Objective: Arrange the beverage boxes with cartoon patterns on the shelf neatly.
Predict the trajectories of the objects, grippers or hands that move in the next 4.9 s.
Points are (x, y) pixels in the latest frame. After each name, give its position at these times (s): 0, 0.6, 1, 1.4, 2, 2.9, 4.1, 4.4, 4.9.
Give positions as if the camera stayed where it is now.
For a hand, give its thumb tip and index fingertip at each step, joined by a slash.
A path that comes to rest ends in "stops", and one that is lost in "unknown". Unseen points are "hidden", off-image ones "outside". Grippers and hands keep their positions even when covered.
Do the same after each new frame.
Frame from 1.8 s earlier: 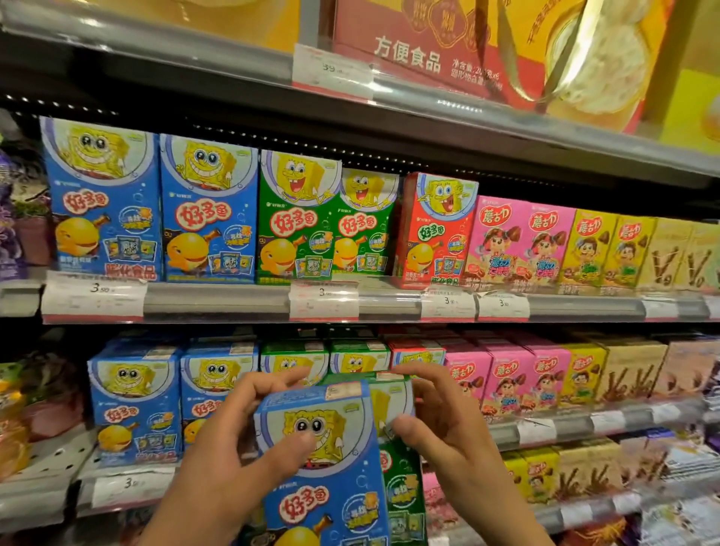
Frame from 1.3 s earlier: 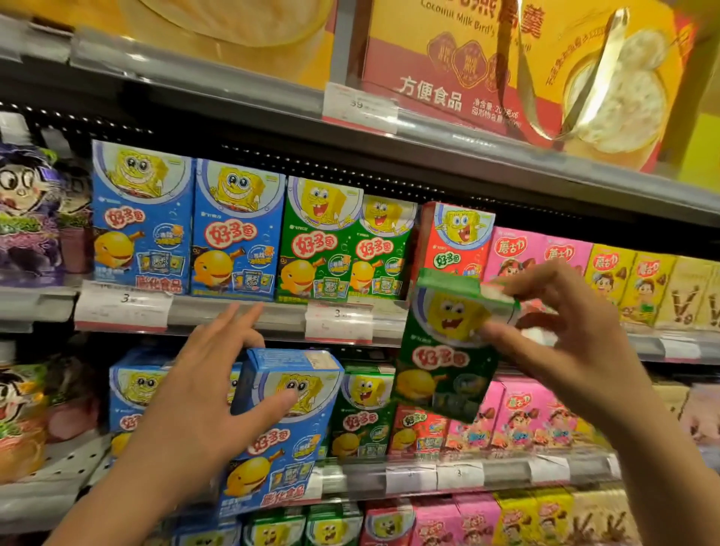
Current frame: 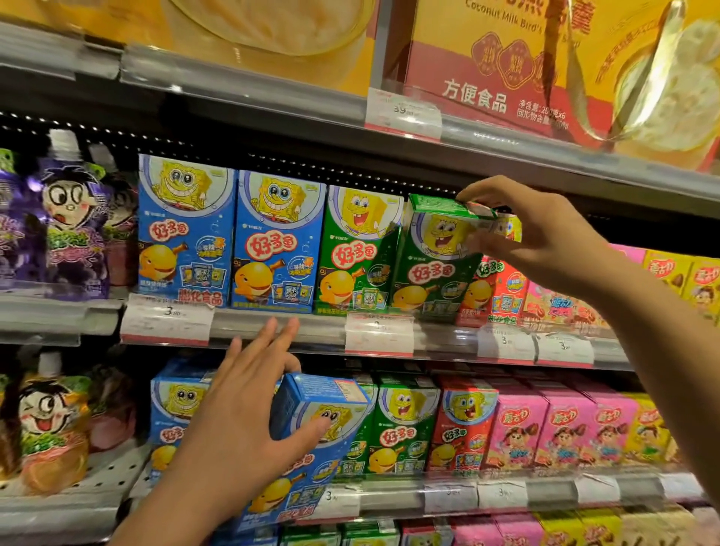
blue SpongeBob snack box: (309, 450) (304, 445) (306, 444) (301, 444) outside outside outside stops
left hand: (330, 420)/(306, 328) (332, 418)/(310, 358) (329, 416)/(303, 351) (327, 416)/(302, 337) outside/(165, 512) outside/(155, 536) outside/(248, 533) outside outside/(256, 540)
right hand: (469, 239)/(463, 199) (466, 213)/(453, 202) (481, 230)/(474, 211) (379, 510)/(369, 494) outside/(317, 522) outside/(305, 513) outside/(303, 511) outside/(309, 507) outside/(310, 508)

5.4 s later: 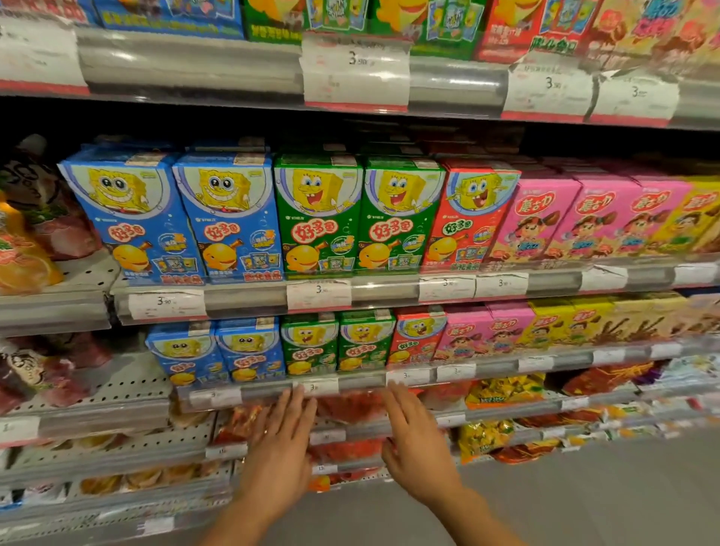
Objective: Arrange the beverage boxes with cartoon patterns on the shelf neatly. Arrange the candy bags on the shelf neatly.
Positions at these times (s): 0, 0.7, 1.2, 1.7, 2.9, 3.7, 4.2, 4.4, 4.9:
yellow orange peel candy bag: (506, 390) (506, 390) (506, 390) (506, 390) (506, 390) (505, 372) (505, 451) (490, 481) (381, 499)
left hand: (301, 482)/(306, 412) (329, 451)/(320, 394) (323, 440)/(314, 390) (313, 425)/(313, 392) (359, 467)/(347, 435) (364, 470)/(348, 435) (363, 470)/(348, 435) (356, 470)/(348, 435) (374, 530)/(368, 498)
right hand: (386, 445)/(383, 389) (431, 438)/(431, 385) (432, 441)/(430, 390) (413, 467)/(409, 424) (466, 436)/(480, 415) (510, 375)/(531, 375) (512, 461)/(525, 457) (489, 497)/(503, 493) (389, 517)/(402, 497)

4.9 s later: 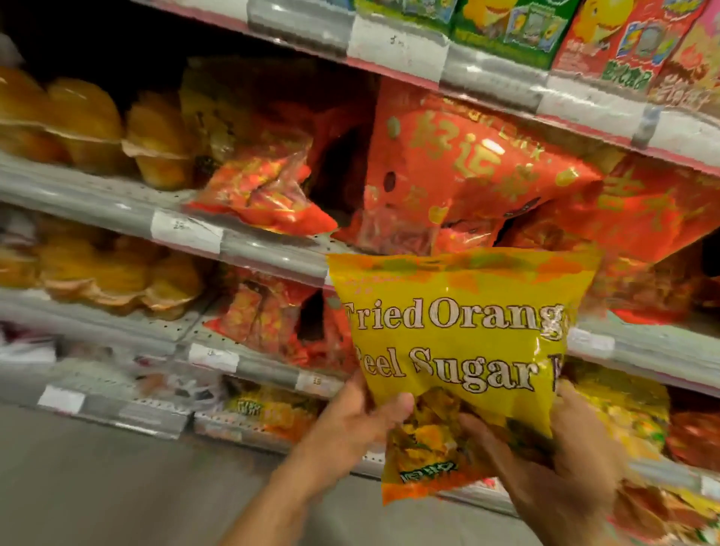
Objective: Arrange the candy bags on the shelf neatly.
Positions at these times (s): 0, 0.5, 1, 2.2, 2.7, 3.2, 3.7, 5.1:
yellow orange peel candy bag: (456, 366) (188, 327) (129, 340) (181, 261) (277, 147) (272, 152) (262, 151) (343, 177)
red Good Luck candy bag: (268, 180) (268, 180) (266, 168) (493, 298) (488, 307) (494, 304) (486, 300) outside
left hand: (433, 409)/(414, 377) (194, 360)/(176, 335) (149, 376)/(117, 346) (151, 261)/(148, 258) (268, 110)/(246, 117) (275, 189)/(241, 141) (243, 190)/(241, 164) outside/(705, 426)
right hand: (467, 410)/(504, 381) (311, 199)/(330, 181) (237, 175)/(273, 178) (518, 376)/(517, 336) (525, 364)/(522, 323) (527, 358)/(528, 312) (514, 358)/(516, 320) (671, 451)/outside

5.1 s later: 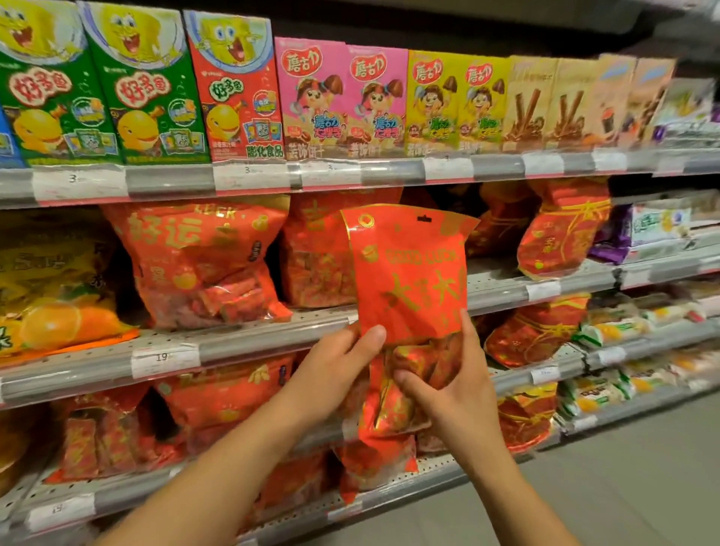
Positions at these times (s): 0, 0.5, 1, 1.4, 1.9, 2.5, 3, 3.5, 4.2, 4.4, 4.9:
red Good Luck candy bag: (411, 315) (455, 285) (466, 254) (435, 240) (433, 243) (435, 247) (435, 247) (435, 247) (435, 247) hidden hidden
yellow orange peel candy bag: (437, 374) (437, 374) (437, 374) (437, 374) (437, 374) (447, 368) (440, 370) (443, 389) (251, 443) (147, 460) outside
left hand: (391, 324)/(396, 350) (323, 374)/(306, 320) (322, 389)/(309, 323) (319, 391)/(308, 322) (321, 391)/(307, 320) (318, 393)/(307, 320) (319, 393)/(307, 321) (320, 390)/(308, 321) (246, 450)/(248, 429) (131, 488)/(129, 465) outside
right hand: (394, 375)/(458, 304) (457, 322)/(496, 268) (470, 267)/(479, 246) (432, 247)/(465, 222) (417, 274)/(458, 237) (441, 357)/(481, 341) (441, 362)/(469, 357) (448, 381)/(472, 382) (260, 443)/(285, 422) (171, 396)/(192, 390) (179, 351)/(197, 354)

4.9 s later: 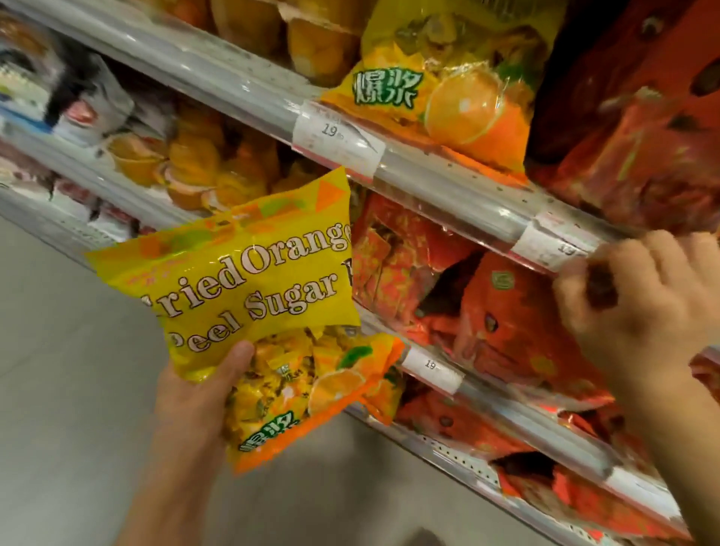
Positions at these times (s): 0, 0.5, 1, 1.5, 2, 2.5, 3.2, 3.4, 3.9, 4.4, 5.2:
yellow orange peel candy bag: (259, 321) (226, 340) (215, 352) (234, 359) (168, 371) (176, 375) (153, 410) (108, 356) (89, 311) (332, 329) (362, 296)
red Good Luck candy bag: (399, 265) (399, 265) (399, 265) (387, 260) (372, 263) (348, 270) (250, 421) (244, 405) (249, 387) (272, 401) (245, 391)
left hand: (248, 349)/(239, 310) (219, 360)/(211, 333) (216, 366)/(204, 343) (230, 363)/(220, 342) (168, 358)/(153, 346) (178, 360)/(164, 344) (173, 375)/(243, 347) (211, 419)/(266, 357) (209, 397)/(229, 349) (223, 415)/(259, 359) (202, 361)/(232, 356)
right hand: (585, 253)/(605, 276) (579, 259)/(599, 276) (416, 304)/(438, 296) (398, 262)/(409, 276) (388, 262)/(402, 271) (389, 251)/(392, 277) (308, 373)/(316, 389) (286, 376)/(318, 362) (332, 307)/(304, 341) (313, 348)/(353, 310) (394, 303)/(399, 292)

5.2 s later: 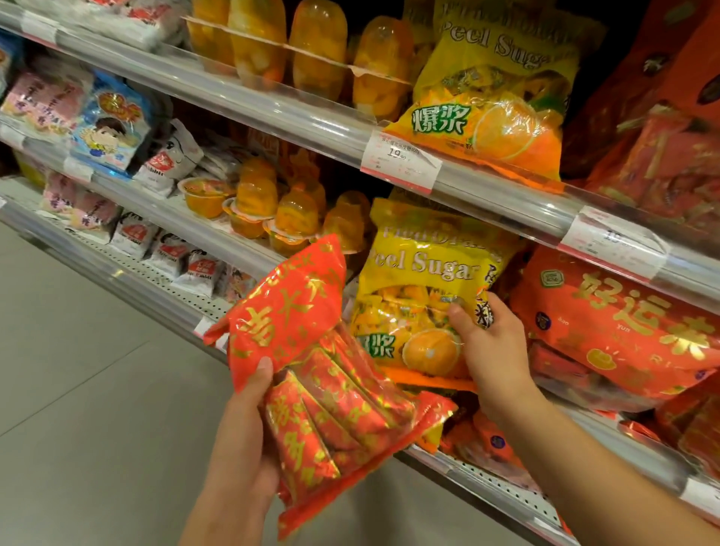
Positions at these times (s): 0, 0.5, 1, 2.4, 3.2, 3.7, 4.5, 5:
yellow orange peel candy bag: (425, 293) (432, 265) (424, 256) (706, 347) stops
red Good Luck candy bag: (321, 383) (329, 386) (333, 380) (631, 476) outside outside outside outside
left hand: (277, 358)/(299, 359) (296, 356)/(305, 355) (293, 356)/(296, 353) (540, 440)/(514, 386) outside outside outside outside
right hand: (450, 305)/(452, 295) (423, 294)/(451, 274) (431, 296)/(443, 269) (582, 514)/(584, 470) outside outside outside outside

